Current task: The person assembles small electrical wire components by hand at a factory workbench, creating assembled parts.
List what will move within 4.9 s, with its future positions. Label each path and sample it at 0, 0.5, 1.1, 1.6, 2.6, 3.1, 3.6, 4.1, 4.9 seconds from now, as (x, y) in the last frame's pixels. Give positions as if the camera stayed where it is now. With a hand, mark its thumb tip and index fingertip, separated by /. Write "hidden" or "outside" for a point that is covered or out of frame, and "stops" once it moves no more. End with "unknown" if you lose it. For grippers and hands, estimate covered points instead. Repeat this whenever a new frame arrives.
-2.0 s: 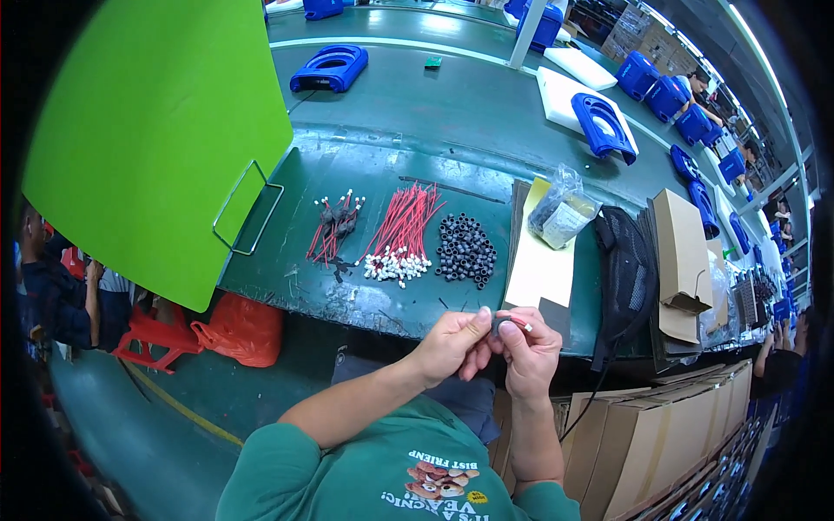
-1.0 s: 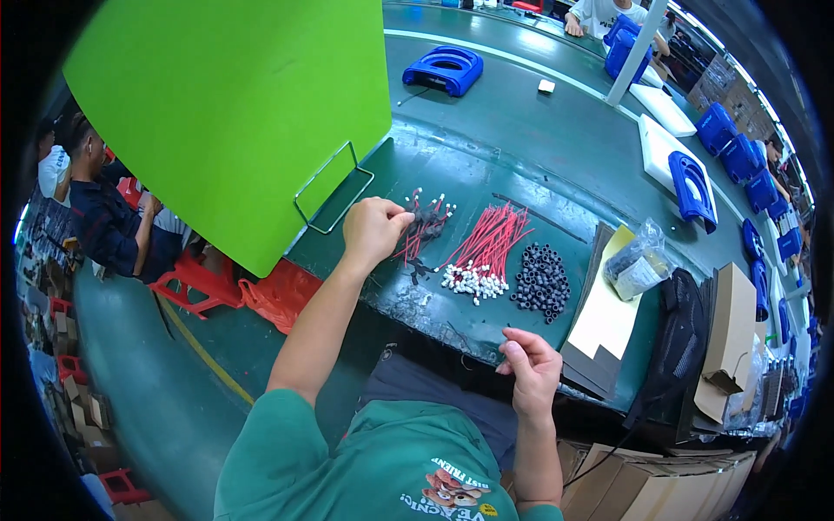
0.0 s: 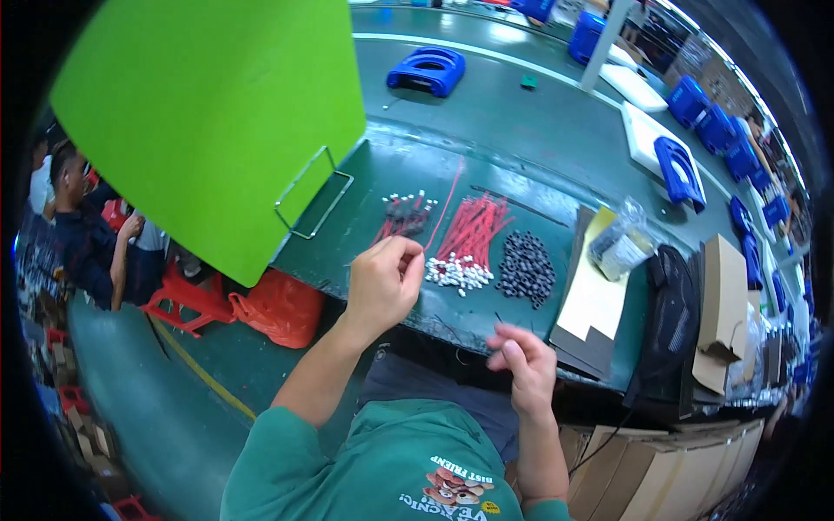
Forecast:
red and black wire with white connector: (442, 212) (605, 341) (563, 350) (541, 340) (534, 343) (532, 360) (542, 352) stops
small black ferrite ring: hidden hidden (550, 287) (540, 323) (528, 314) (532, 359) (531, 350) (534, 350) (540, 345)
left hand: (420, 256)/(419, 254) (538, 272)/(537, 265) (545, 287)/(550, 283) (534, 320)/(543, 310) (524, 314)/(532, 305) (529, 355)/(534, 356) (524, 342)/(530, 344) stops
right hand: (507, 340)/(500, 329) (621, 327)/(606, 311) (574, 340)/(567, 335) (540, 344)/(538, 346) (535, 347)/(527, 342) (562, 338)/(554, 333) (566, 358)/(564, 351) (540, 360)/(545, 358) (539, 359)/(549, 354)

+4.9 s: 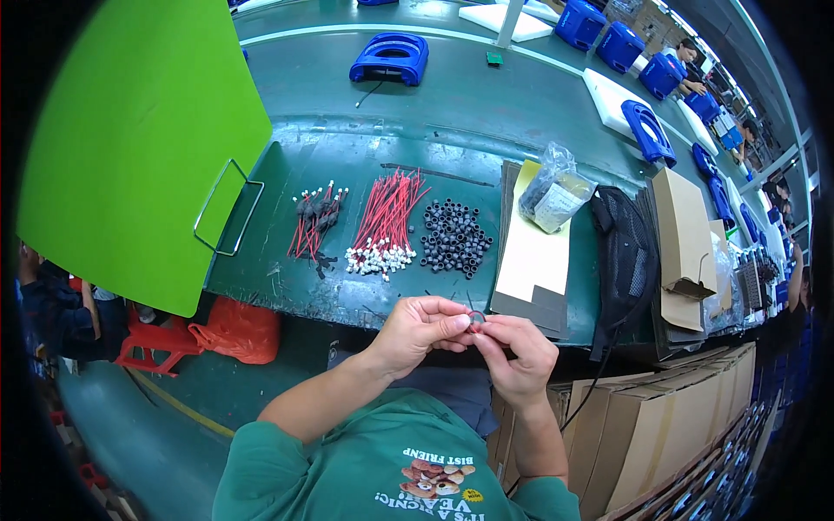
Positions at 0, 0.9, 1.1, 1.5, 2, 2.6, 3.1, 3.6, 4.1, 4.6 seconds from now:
red and black wire with white connector: (476, 323) (480, 356) (483, 368) (527, 324) (521, 306) (531, 312) (520, 316) (517, 300) (521, 300) (515, 335)
small black ferrite ring: (477, 318) (479, 357) (496, 344) (525, 320) (524, 302) (531, 311) hidden hidden hidden hidden
dark gray adhesive foam patch: (549, 302) (549, 302) (549, 302) (549, 302) (549, 302) (549, 302) (549, 302) (539, 298) (602, 286) (538, 343)
left hand: (461, 315)/(469, 312) (476, 348)/(478, 357) (475, 378)/(464, 379) (519, 324)/(521, 332) (526, 305)/(526, 309) (527, 317)/(530, 317) (527, 299)/(530, 309) (521, 297)/(521, 305) (523, 301)/(523, 310) (518, 325)/(521, 330)
right hand: (478, 333)/(488, 326) (505, 305)/(500, 315) (504, 338)/(503, 344) (518, 360)/(526, 360) (549, 290)/(549, 279) (528, 326)/(517, 339) (517, 333)/(520, 335) (543, 299)/(547, 294) (606, 278)/(620, 265) (539, 327)/(543, 270)

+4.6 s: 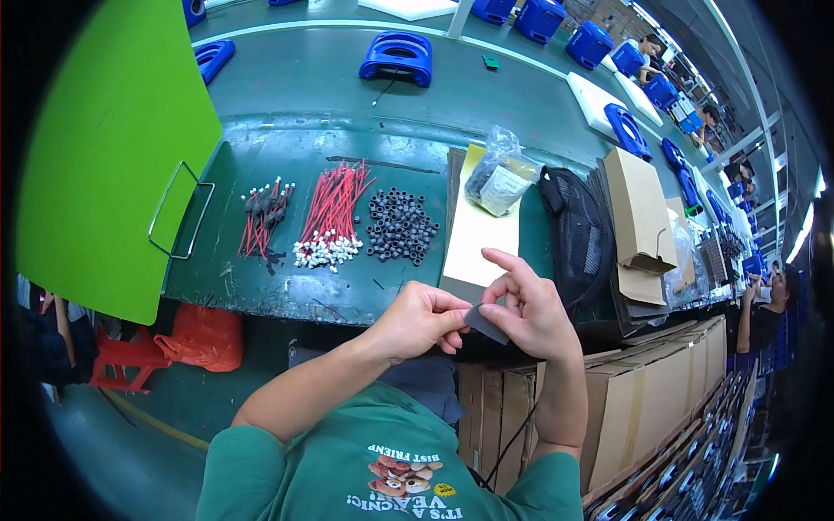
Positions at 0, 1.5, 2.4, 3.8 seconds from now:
red and black wire with white connector: (468, 319) (420, 296) (424, 307) (439, 316)
dark gray adhesive foam patch: (487, 324) (452, 324) (446, 322) (432, 324)
left hand: (470, 309)/(473, 314) (420, 308)/(428, 308) (417, 308)/(431, 316) (420, 311)/(437, 335)
right hand: (491, 309)/(490, 252) (450, 326)/(447, 315) (441, 315)/(444, 313) (443, 313)/(439, 308)

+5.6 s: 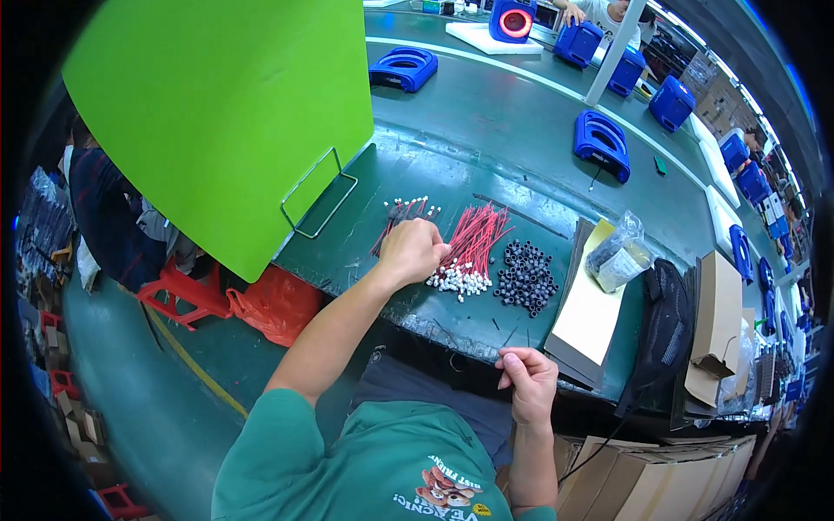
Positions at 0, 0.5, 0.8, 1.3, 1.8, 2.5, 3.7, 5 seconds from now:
red and black wire with white connector: hidden (510, 279) (539, 294) (571, 339) (534, 349) (526, 347) (513, 354) (530, 359)
small black ferrite ring: hidden hidden hidden hidden (520, 312) (518, 327) (513, 331) (525, 367)
left hand: (446, 248)/(435, 248) (479, 292)/(471, 290) (491, 289)/(485, 285) (493, 262)/(495, 256) (516, 313)/(525, 305) (510, 328)/(521, 313) (507, 330)/(522, 323) (523, 360)/(523, 362)
right hand: (510, 353)/(503, 350) (494, 286)/(482, 274) (546, 280)/(533, 270) (586, 329)/(565, 319) (535, 354)/(535, 353) (525, 355)/(536, 351) (520, 366)/(515, 352) (553, 338)/(559, 310)

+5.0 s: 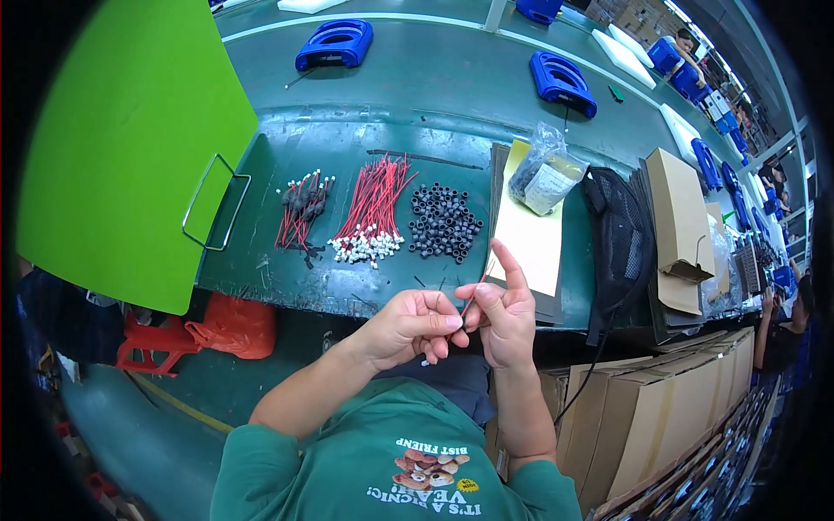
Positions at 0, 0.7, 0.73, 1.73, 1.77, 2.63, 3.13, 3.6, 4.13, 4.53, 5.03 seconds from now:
red and black wire with white connector: (464, 313) (466, 303) (465, 303) (460, 302) (460, 302) (451, 295) (466, 319) (460, 315) (460, 315) (462, 314) (459, 307)
small black ferrite ring: (460, 323) (451, 310) (450, 308) (457, 305) (457, 304) (455, 303) (463, 327) (456, 323) stops
left hand: (454, 316)/(456, 318) (442, 303)/(446, 304) (441, 301)/(445, 302) (447, 297)/(452, 295) (445, 297)/(453, 295) (445, 300)/(457, 294) (456, 318)/(464, 325) (448, 311)/(460, 324) (450, 314)/(464, 330) (451, 312)/(461, 323) (451, 312)/(458, 323)
right hand: (483, 283)/(485, 251) (507, 282)/(495, 272) (501, 287)/(489, 277) (461, 316)/(466, 311) (462, 315)/(466, 310) (460, 314)/(466, 304) (475, 280)/(475, 293) (480, 287)/(467, 271) (477, 296)/(472, 294) (479, 289)/(473, 293) (487, 282)/(481, 284)

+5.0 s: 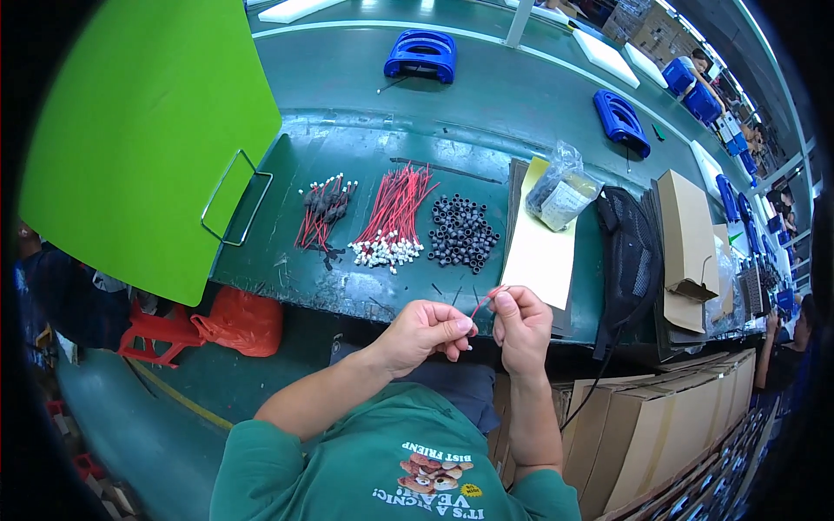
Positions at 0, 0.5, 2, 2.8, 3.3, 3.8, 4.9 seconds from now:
red and black wire with white connector: (474, 315) (484, 324) (541, 258) (524, 301) (508, 312) (495, 306) (495, 307)
small black ferrite ring: (470, 326) (477, 329) hidden (524, 303) (509, 312) hidden hidden
dark gray adhesive foam patch: hidden hidden hidden (534, 327) (519, 331) (509, 328) (499, 324)
left hand: (466, 320)/(472, 331) (472, 329)/(473, 335) (519, 260)/(521, 254) (514, 307)/(517, 305) (502, 316)/(504, 317) (491, 317)/(495, 318) (488, 314)/(500, 317)
right hand: (503, 292)/(496, 294) (499, 308)/(493, 320) (512, 303)/(515, 297) (545, 317)/(556, 288) (516, 319)/(526, 294) (527, 321)/(528, 314) (511, 324)/(525, 297)

